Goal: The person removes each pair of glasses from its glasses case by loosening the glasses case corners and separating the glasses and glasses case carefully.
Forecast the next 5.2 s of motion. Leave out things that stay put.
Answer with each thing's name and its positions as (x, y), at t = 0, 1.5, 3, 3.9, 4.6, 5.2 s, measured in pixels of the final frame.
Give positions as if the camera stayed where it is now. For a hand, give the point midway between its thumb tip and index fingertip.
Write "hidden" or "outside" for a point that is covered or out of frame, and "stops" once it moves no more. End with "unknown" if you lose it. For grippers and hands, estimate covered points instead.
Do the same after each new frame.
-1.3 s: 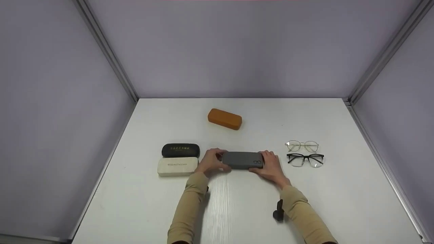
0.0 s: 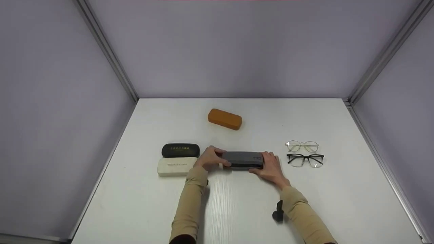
right hand: (252, 163) (253, 163) (243, 161) (238, 160) (242, 161) (241, 162)

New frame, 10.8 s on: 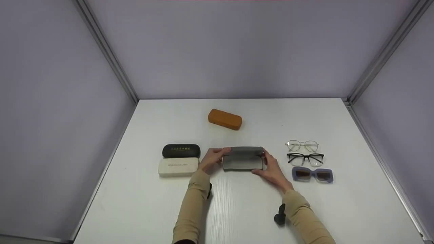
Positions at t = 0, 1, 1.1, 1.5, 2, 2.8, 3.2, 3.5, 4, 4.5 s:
gray glasses case: (243, 159) (243, 160) (243, 160) (243, 160) (243, 161) (243, 161) (243, 162) (243, 161) (243, 161) (237, 167)
left hand: (229, 151) (229, 153) (229, 153) (229, 154) (229, 155) (230, 159) (230, 160) (230, 160) (228, 158) (223, 167)
right hand: (255, 159) (256, 160) (256, 160) (256, 160) (256, 160) (256, 159) (255, 161) (254, 163) (256, 163) (253, 169)

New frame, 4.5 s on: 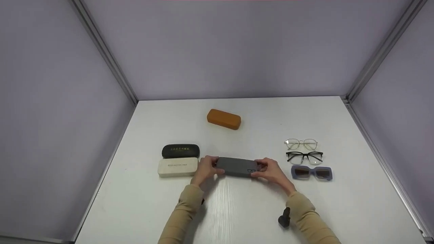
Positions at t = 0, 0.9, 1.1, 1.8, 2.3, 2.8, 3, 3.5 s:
gray glasses case: (237, 167) (216, 182) (207, 184) (179, 185) (175, 184) (170, 185) stops
left hand: (222, 166) (196, 189) (187, 190) (157, 189) (152, 180) (192, 145) (204, 137) unknown
right hand: (252, 168) (233, 181) (225, 184) (196, 189) (197, 180) (237, 150) (243, 142) unknown

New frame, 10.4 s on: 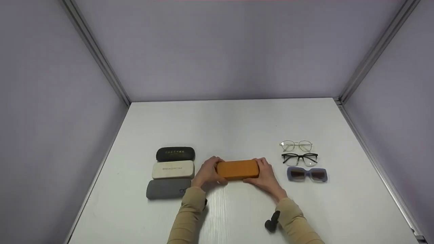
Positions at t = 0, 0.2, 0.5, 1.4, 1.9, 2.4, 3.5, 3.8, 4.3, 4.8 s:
left hand: (225, 173) (225, 173) (225, 173) (224, 170) (224, 167) (223, 163) stops
right hand: (246, 170) (246, 170) (246, 170) (246, 170) (247, 170) (247, 170) (249, 168) (245, 169) (235, 170) (234, 168)

